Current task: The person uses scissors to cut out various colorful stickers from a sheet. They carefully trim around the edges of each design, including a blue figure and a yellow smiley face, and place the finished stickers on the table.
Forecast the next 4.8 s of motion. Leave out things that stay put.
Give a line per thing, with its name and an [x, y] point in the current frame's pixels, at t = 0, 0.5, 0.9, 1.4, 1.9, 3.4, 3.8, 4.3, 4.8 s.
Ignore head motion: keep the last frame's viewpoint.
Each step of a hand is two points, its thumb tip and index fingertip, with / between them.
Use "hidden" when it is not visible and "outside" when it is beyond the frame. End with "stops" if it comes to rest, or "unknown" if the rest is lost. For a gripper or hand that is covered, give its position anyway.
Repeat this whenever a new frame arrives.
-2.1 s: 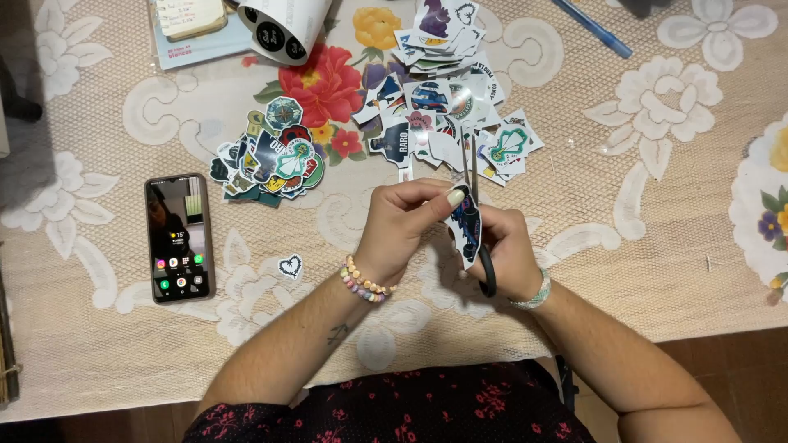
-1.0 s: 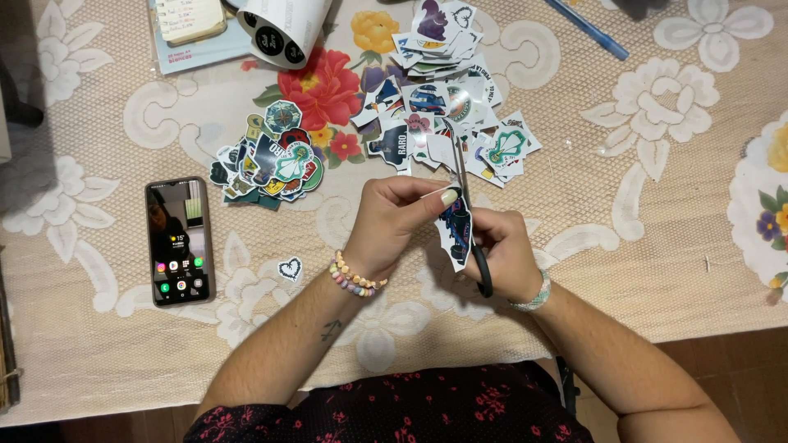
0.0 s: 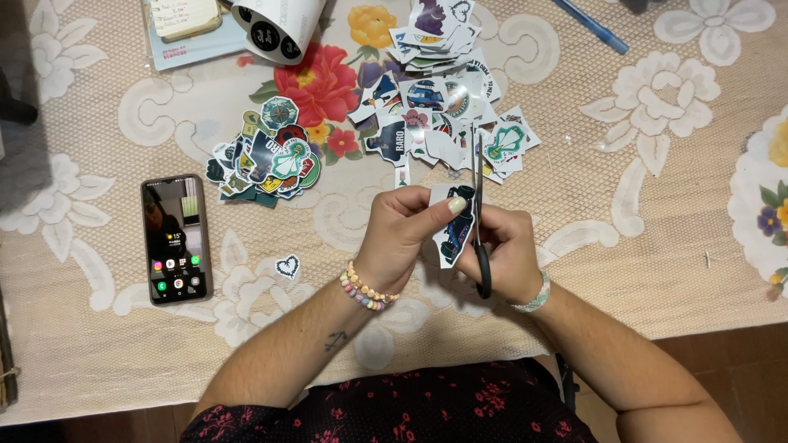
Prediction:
blue race car sticker: [456, 226] [444, 218] [429, 211] [430, 203] [435, 189] [440, 186] [441, 187] [440, 174] [437, 168]
left hand: [462, 202]/[457, 207] [461, 197]/[457, 197] [448, 193]/[445, 191] [427, 176]/[434, 180] [461, 194]/[454, 184] [472, 191]/[463, 180] [474, 197]/[465, 185] [466, 183]/[463, 171] [440, 182]/[437, 177]

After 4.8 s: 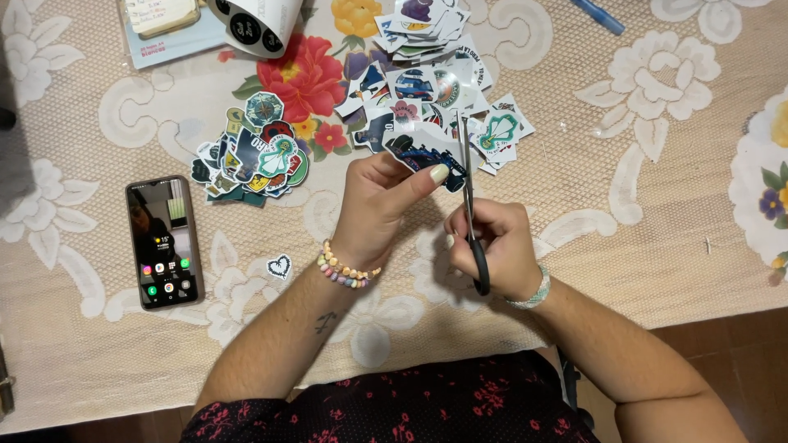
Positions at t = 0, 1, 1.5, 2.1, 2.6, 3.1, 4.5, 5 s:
blue race car sticker: [427, 161] [437, 185] [430, 174] [429, 156] [427, 152] [436, 164] [447, 174] [442, 174]
left hand: [431, 175]/[428, 170] [464, 191]/[453, 192] [450, 184]/[444, 177] [432, 169]/[419, 184] [428, 163]/[422, 172] [440, 182]/[434, 182] [446, 185]/[442, 194] [440, 189]/[436, 188]

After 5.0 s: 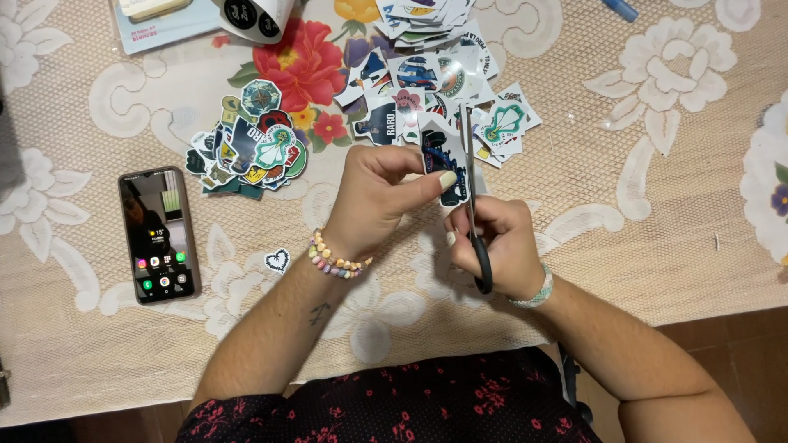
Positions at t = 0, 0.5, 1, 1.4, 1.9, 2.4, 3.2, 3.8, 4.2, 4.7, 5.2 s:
black-handled scissors: [472, 206] [477, 201] [479, 202] [478, 202] [474, 204] [476, 199] [476, 204] [476, 204] [541, 216] [637, 225] [554, 248]
blue race car sticker: [445, 166] [454, 157] [459, 165] [454, 160] [451, 159] [453, 162] [452, 161] [453, 163] [524, 179] [649, 187] [535, 171]
left hand: [442, 181]/[438, 181] [456, 176]/[458, 175] [463, 182]/[464, 186] [458, 176]/[457, 178] [455, 175]/[453, 180] [456, 178]/[454, 183] [451, 180]/[445, 181] [450, 184]/[448, 182] [525, 199]/[519, 195] [641, 206]/[634, 206] [519, 197]/[516, 188]
right hand: [440, 237]/[457, 240] [448, 229]/[463, 231] [447, 229]/[461, 230] [443, 227]/[448, 222] [439, 233]/[444, 225] [441, 229]/[453, 223] [446, 233]/[457, 233] [442, 233]/[453, 235] [498, 235]/[507, 237] [590, 234]/[595, 241] [509, 271]/[522, 255]

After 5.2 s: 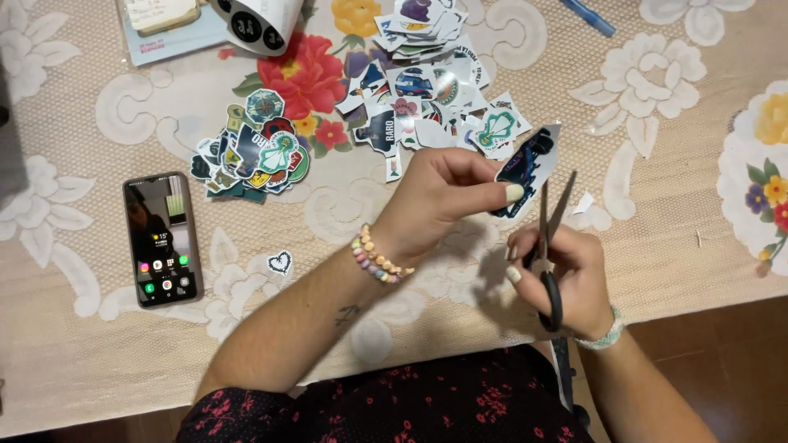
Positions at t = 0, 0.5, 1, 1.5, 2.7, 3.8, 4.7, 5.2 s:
black-handled scissors: [544, 246] [515, 244] [511, 243] [513, 249] [507, 245] stops
blue race car sticker: [524, 172] [503, 197] [500, 201] [510, 202] [497, 207] [481, 212] [478, 222] [476, 222]
left hand: [511, 196]/[507, 188] [488, 215]/[485, 209] [486, 218]/[484, 211] [493, 215]/[491, 204] [483, 209]/[478, 206] [484, 183]/[483, 181] [490, 194]/[489, 194] [493, 196]/[486, 198]
right hand: [503, 268]/[515, 254] [469, 269]/[489, 268] [469, 263]/[489, 264] [481, 271]/[501, 279] [469, 263]/[491, 276] [467, 266]/[483, 280] [472, 275]/[495, 286] [469, 273]/[492, 283]

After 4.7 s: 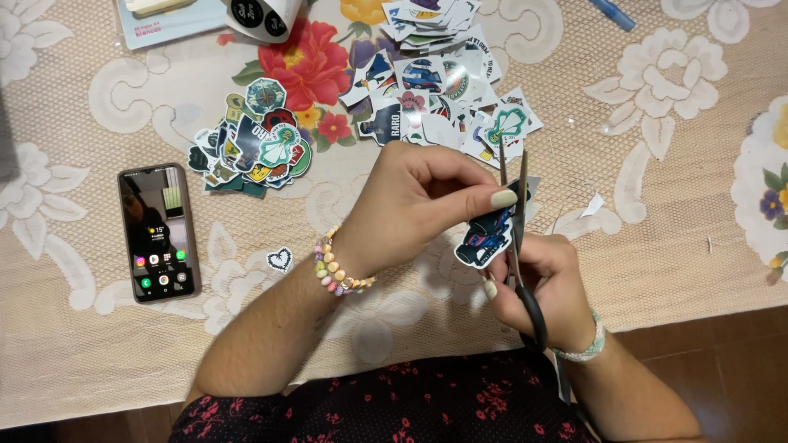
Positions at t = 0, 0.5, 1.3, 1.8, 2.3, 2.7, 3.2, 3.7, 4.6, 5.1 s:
black-handled scissors: [515, 250] [514, 247] [519, 248] [523, 255] [520, 256] [517, 257] [521, 257] [526, 253] [531, 254] [533, 255]
blue race car sticker: [491, 226] [489, 226] [502, 224] [508, 239] [500, 242] [494, 244] [504, 246] [509, 246] [516, 256] [513, 256]
left hand: [505, 197]/[504, 197] [508, 200]/[500, 201] [502, 205]/[502, 190] [504, 216]/[503, 210] [501, 219]/[499, 212] [500, 220]/[499, 216] [501, 223]/[502, 219] [506, 223]/[506, 216] [511, 230]/[508, 228] [512, 232]/[513, 225]
right hand: [480, 278]/[504, 290] [478, 277]/[501, 287] [492, 270]/[485, 269] [494, 271]/[497, 274] [498, 278]/[500, 282] [491, 278]/[498, 287] [496, 281]/[501, 282] [482, 271]/[491, 272] [484, 269]/[508, 276] [493, 277]/[512, 280]

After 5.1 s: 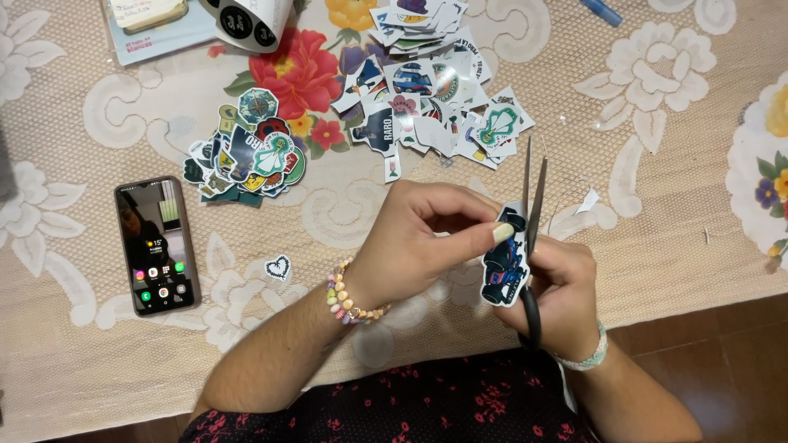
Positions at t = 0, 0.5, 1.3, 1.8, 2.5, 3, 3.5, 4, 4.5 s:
blue race car sticker: [506, 257] [498, 255] [483, 247] [479, 255] [486, 260] [483, 265] [483, 253] [497, 232] [493, 238]
left hand: [504, 233]/[505, 226] [503, 232]/[506, 220] [504, 220]/[510, 214] [504, 232]/[508, 228] [508, 235]/[512, 234] [510, 245]/[512, 243] [506, 237]/[512, 233] [513, 246]/[518, 234] [503, 248]/[509, 247]
right hand: [488, 278]/[507, 281] [502, 279]/[516, 291] [494, 282]/[510, 292] [497, 282]/[510, 290] [493, 284]/[509, 294] [502, 289]/[516, 297] [502, 289]/[516, 297] [507, 278]/[523, 295] [507, 282]/[523, 292]

